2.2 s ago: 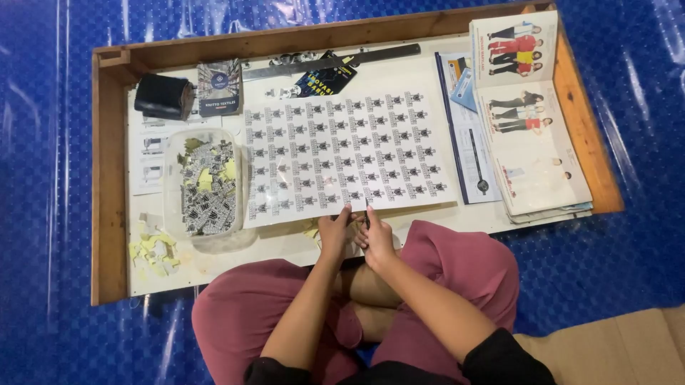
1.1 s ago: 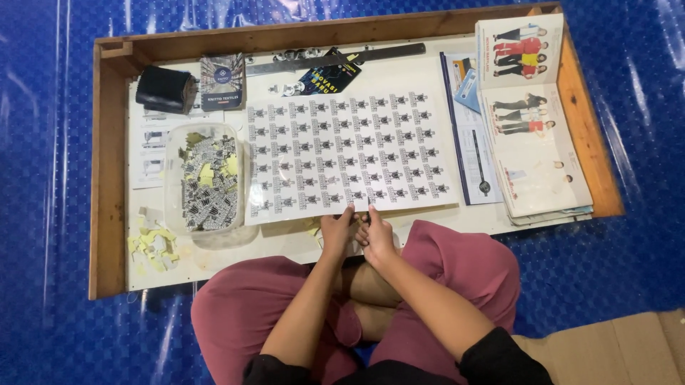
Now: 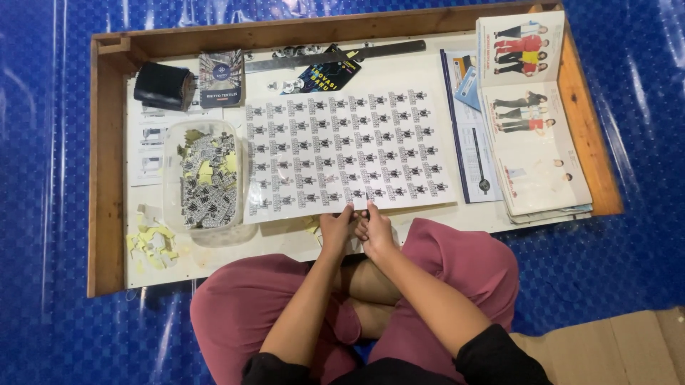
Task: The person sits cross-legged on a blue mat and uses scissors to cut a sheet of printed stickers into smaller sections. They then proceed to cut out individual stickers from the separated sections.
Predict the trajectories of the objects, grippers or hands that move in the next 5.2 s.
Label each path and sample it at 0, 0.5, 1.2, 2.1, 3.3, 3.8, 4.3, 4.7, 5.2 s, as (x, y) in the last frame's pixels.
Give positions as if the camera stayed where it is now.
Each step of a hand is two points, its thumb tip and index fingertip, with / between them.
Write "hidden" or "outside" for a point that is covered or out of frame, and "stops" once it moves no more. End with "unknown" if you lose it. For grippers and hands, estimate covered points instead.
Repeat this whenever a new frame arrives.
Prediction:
left hand: (352, 206)/(353, 212) (351, 207)/(352, 214) (351, 209)/(352, 216) (361, 204)/(359, 216) (367, 205)/(359, 215) stops

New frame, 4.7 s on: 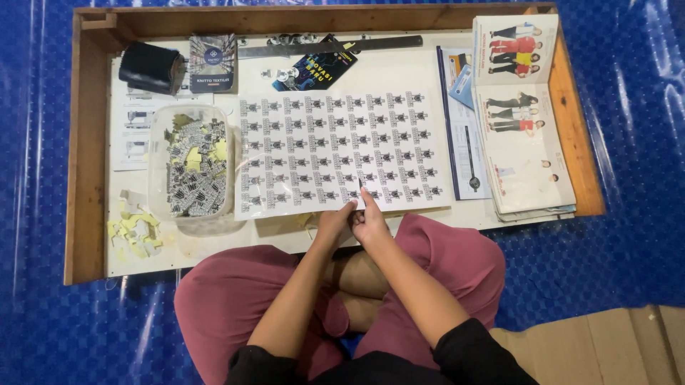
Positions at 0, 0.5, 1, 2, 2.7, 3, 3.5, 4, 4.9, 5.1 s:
small black scissors: (362, 197) (362, 195) (361, 196) (362, 195) (363, 195) (369, 208) (391, 186) (368, 203) stops
left hand: (360, 201)/(350, 216) (363, 202)/(349, 215) (364, 204)/(350, 217) (364, 205)/(352, 219) (361, 206)/(352, 218) (364, 202)/(354, 215) (355, 204)/(350, 217) (351, 194)/(338, 210) (363, 194)/(347, 207) (366, 196)/(346, 210)
right hand: (367, 182)/(364, 205) (367, 182)/(365, 205) (366, 182)/(366, 204) (364, 178)/(363, 197) (365, 180)/(362, 195) (373, 195)/(371, 212) (394, 166)/(385, 176) (372, 194)/(361, 206) stops

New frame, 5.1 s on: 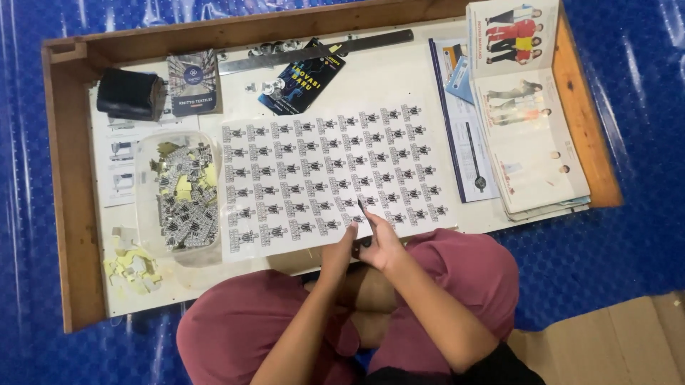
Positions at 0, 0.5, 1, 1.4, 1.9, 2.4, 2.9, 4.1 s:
small black scissors: (366, 217) (368, 212) (366, 209) (367, 210) (366, 209) (361, 203) (364, 207) (361, 200)
right hand: (364, 209)/(358, 215) (367, 204)/(355, 211) (367, 199)/(358, 208) (370, 202)/(360, 211) (366, 198)/(353, 206) (363, 193)/(347, 202) (364, 195)/(352, 204) (360, 189)/(346, 203)

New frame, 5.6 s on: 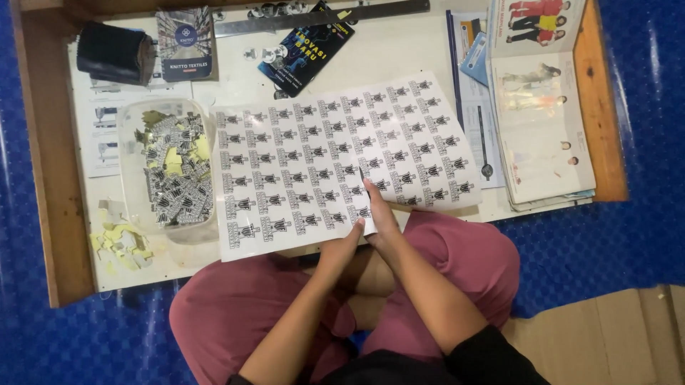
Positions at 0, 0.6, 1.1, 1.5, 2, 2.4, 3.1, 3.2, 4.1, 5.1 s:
white printed sticker sheet: (341, 159) (340, 160) (340, 162) (340, 162) (339, 161) (341, 162) (347, 160) (345, 163) (359, 125) (374, 153)
small black scissors: (366, 186) (364, 186) (364, 186) (364, 185) (364, 183) (365, 182) (373, 196) (376, 204) (520, 154) (436, 153)
left hand: (370, 210)/(344, 215) (371, 213)/(346, 219) (370, 213)/(345, 220) (369, 210)/(345, 217) (370, 210)/(344, 218) (371, 209)/(345, 216) (368, 209)/(347, 213) (368, 206)/(350, 213) (343, 208)/(336, 166) (266, 158)/(257, 125)
right hand: (368, 175)/(355, 190) (366, 176)/(358, 193) (363, 176)/(357, 192) (364, 175)/(356, 189) (364, 173)/(355, 185) (363, 171)/(358, 181) (370, 176)/(359, 189) (377, 190)/(380, 211) (504, 146)/(493, 140) (453, 135)/(441, 137)

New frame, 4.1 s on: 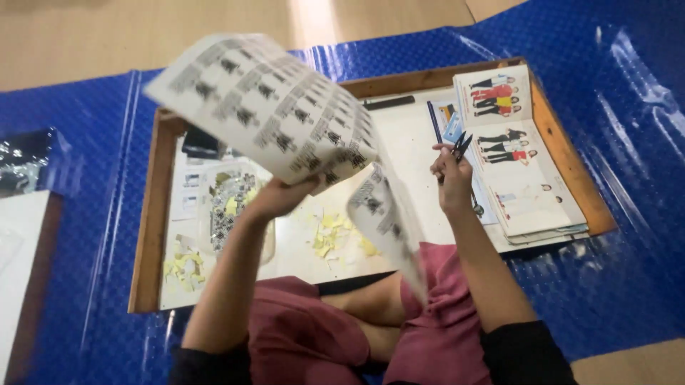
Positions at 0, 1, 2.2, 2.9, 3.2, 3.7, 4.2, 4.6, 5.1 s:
white printed sticker sheet: (326, 134) (370, 190) (333, 169) (327, 151) stops
small black scissors: (457, 153) (429, 192) (391, 201) (356, 213) (342, 213) (337, 201) stops
left hand: (322, 183)/(321, 167) (286, 187)/(282, 173) (312, 213)/(301, 215) (328, 203)/(327, 207) (322, 198)/(322, 203) (325, 202)/(329, 208) (329, 198)/(330, 203) (331, 199)/(332, 205) (333, 201)/(335, 210)
right hand: (444, 150)/(435, 148) (436, 175)/(430, 181) (398, 187)/(394, 194) (359, 199)/(352, 213) (341, 197)/(337, 212) stops

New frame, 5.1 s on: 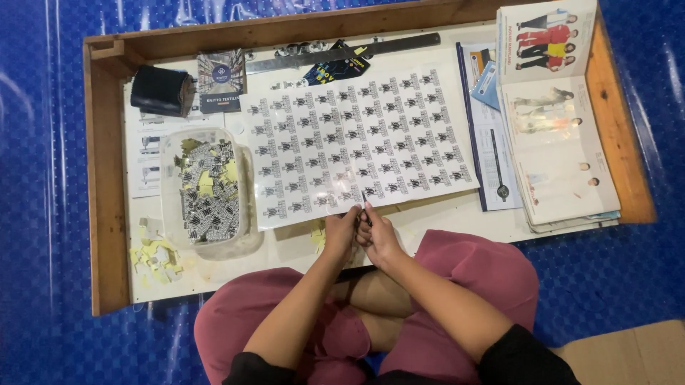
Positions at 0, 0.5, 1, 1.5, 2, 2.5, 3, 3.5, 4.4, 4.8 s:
small black scissors: (367, 211) (367, 210) (366, 209) (370, 205) (368, 204) (366, 203) (366, 204) (368, 222) (363, 199) (362, 197)
left hand: (359, 207)/(361, 217) (361, 209)/(362, 218) (362, 209)/(362, 219) (361, 207)/(367, 225) (363, 209)/(367, 225) (365, 207)/(364, 227) (361, 211)/(361, 232) (350, 202)/(345, 216) (353, 204)/(343, 223) (354, 203)/(335, 203)
right hand: (368, 201)/(365, 219) (368, 200)/(367, 218) (368, 200)/(368, 218) (372, 192)/(376, 217) (370, 193)/(376, 217) (369, 192)/(372, 214) (368, 192)/(373, 214) (368, 207)/(367, 227) (363, 187)/(370, 207) (362, 185)/(362, 204)

